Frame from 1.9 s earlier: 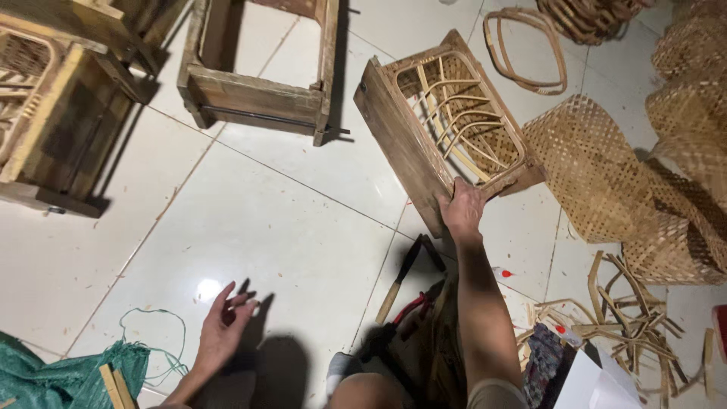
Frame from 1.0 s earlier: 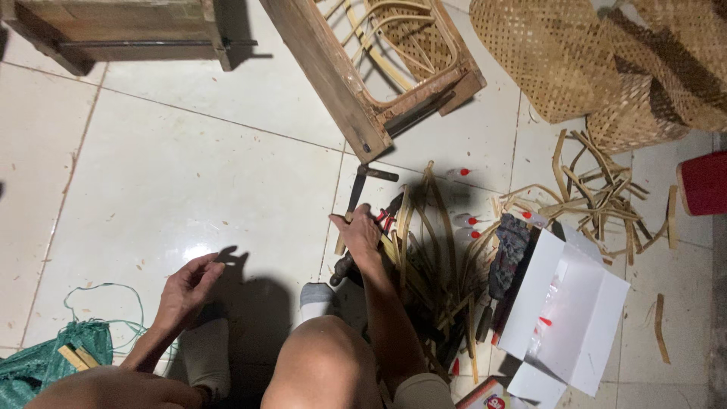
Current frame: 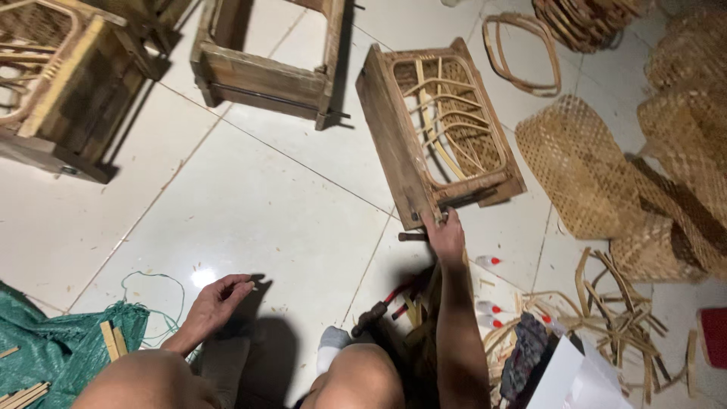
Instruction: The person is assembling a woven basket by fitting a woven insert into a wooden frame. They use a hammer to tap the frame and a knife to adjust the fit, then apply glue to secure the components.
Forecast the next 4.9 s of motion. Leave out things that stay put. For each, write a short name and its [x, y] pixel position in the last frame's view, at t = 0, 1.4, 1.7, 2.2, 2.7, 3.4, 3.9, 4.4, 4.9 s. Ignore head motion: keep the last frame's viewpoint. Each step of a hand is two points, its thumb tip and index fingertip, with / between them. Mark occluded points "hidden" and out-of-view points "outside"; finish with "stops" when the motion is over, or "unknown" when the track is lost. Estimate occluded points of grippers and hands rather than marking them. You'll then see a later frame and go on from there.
wooden frame with woven basket insert: [441, 131] [380, 163] [340, 201] [308, 201] [298, 196] [294, 205] [293, 202] [280, 184] [281, 179]
knife with wooden handle: [438, 216] hidden [431, 289] stops
dark ball-peen hammer: [374, 320] [374, 320] [375, 314] [376, 303] [377, 294] [405, 299] [315, 278] [237, 252] [212, 142]
left hand: [248, 289]/[249, 280] [295, 208]/[297, 178] [243, 235]/[251, 205] [225, 288]/[213, 250] [231, 275]/[265, 252] [246, 287]/[268, 262] [199, 257]/[182, 227] [152, 256]/[182, 240] [205, 249]/[199, 238]
right hand: [423, 216]/[444, 211] [391, 266]/[395, 270] [356, 311]/[361, 311] [374, 307]/[380, 303] [374, 335]/[375, 331] [375, 322]/[374, 315] [331, 302]/[326, 283] [261, 270]/[255, 258] [241, 165]/[235, 158]

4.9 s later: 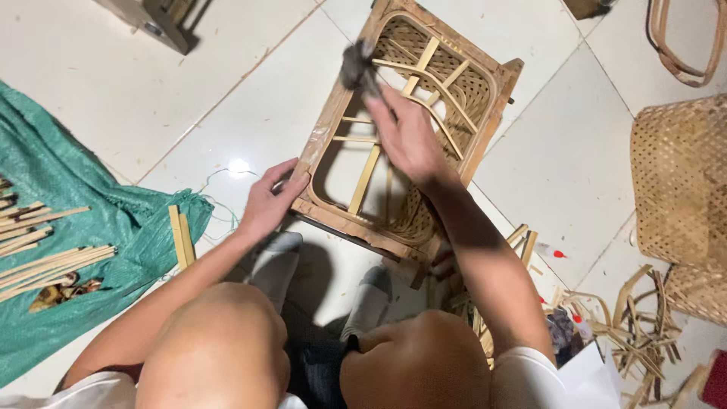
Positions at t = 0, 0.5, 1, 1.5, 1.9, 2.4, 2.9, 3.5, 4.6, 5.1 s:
wooden frame with woven basket insert: [403, 131] [397, 142] [390, 133] [397, 139] [394, 136] [399, 140] [388, 150] [408, 144] [379, 143] hidden
dark ball-peen hammer: [362, 72] [406, 20] [436, 14] [455, 42] [479, 45] [503, 111] [438, 230] [383, 230] [407, 305] [387, 287]
left hand: [303, 176]/[295, 160] [332, 149]/[319, 128] [327, 150]/[311, 129] [323, 231]/[336, 200] [323, 230]/[323, 207] [327, 231]/[316, 209] [330, 235]/[323, 202] [307, 189]/[308, 157] [293, 174]/[277, 145] unknown
right hand: [377, 105]/[368, 92] [419, 57]/[410, 48] [444, 35]/[432, 42] [462, 66]/[450, 67] [485, 62]/[471, 72] [507, 138]/[495, 135] [445, 261]/[445, 244] [398, 267]/[398, 239] [403, 349]/[413, 336] [384, 311]/[395, 301]

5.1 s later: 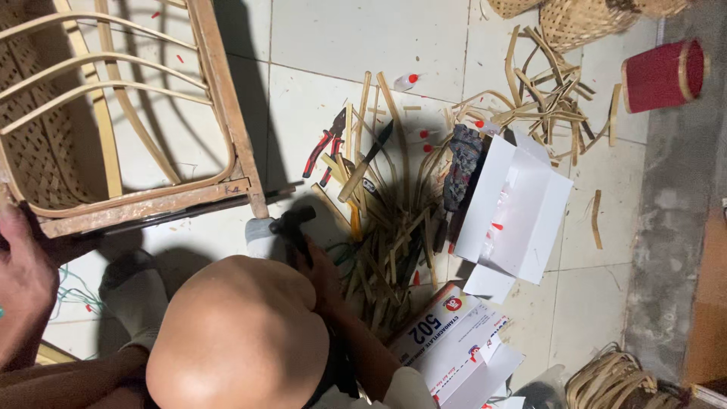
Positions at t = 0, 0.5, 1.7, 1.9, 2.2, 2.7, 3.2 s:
wooden frame with woven basket insert: hidden hidden [72, 117] [51, 119] [54, 123] [57, 119] [51, 122]
small glue bottle with red cap: [406, 82] [406, 82] outside outside outside outside outside
right hand: [296, 256]/[306, 236] [358, 159]/[361, 160] outside outside outside outside outside

